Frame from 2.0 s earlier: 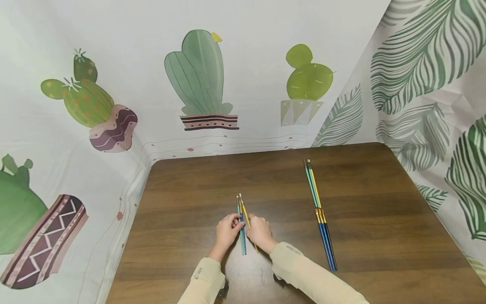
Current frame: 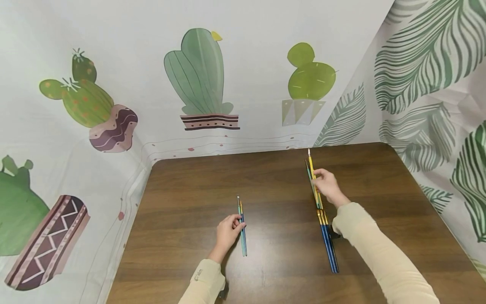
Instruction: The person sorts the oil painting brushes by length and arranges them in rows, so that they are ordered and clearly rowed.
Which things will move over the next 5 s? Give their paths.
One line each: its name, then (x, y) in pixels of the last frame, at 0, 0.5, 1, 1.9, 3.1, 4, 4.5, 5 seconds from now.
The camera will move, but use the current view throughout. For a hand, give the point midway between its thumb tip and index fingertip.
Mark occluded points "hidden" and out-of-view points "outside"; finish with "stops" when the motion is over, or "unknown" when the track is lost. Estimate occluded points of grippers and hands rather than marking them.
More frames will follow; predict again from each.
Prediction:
yellow paintbrush: (314, 177) (329, 178) (327, 182) (321, 183) stops
right hand: (314, 178) (331, 180) (330, 185) (323, 186) (321, 188) (309, 179) (271, 201) (248, 226)

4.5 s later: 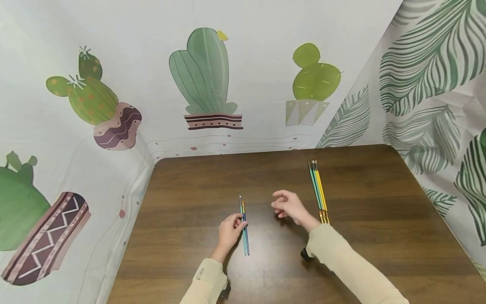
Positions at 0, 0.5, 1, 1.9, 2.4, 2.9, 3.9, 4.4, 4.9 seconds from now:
blue paintbrush with gold ferrule: (246, 227) (246, 228) (246, 227) (248, 228) (250, 226) (249, 226) (251, 226) (262, 224) (299, 224)
right hand: (274, 201) (251, 225) (247, 228) (248, 227) (250, 225) (250, 225) (250, 225) (262, 221) (300, 221)

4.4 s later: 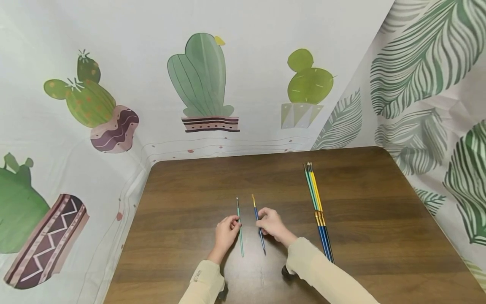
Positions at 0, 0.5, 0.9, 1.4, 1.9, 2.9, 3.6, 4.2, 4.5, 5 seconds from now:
blue paintbrush with gold ferrule: (259, 225) (295, 224) (328, 229) (335, 237) (335, 240) (333, 242) stops
right hand: (259, 222) (296, 221) (328, 227) (336, 235) (335, 239) (335, 242) (333, 242) (334, 241) (334, 241) (334, 235)

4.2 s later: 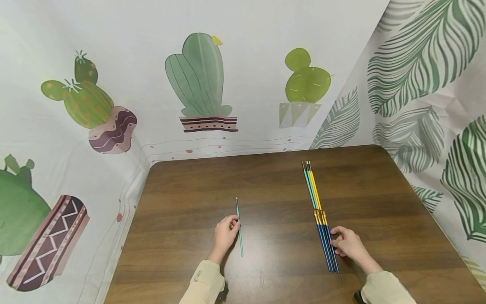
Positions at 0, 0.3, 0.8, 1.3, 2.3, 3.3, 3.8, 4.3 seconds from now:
right hand: (333, 239) (333, 239) (333, 234) (329, 202) (317, 193) stops

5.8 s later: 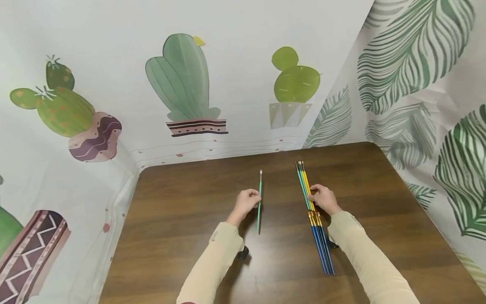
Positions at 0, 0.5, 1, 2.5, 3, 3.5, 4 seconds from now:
teal green paintbrush: (260, 202) (274, 190) (284, 198) (292, 189) (297, 189) (299, 186) (301, 187)
left hand: (261, 198) (276, 186) (286, 192) (293, 187) (297, 187) stops

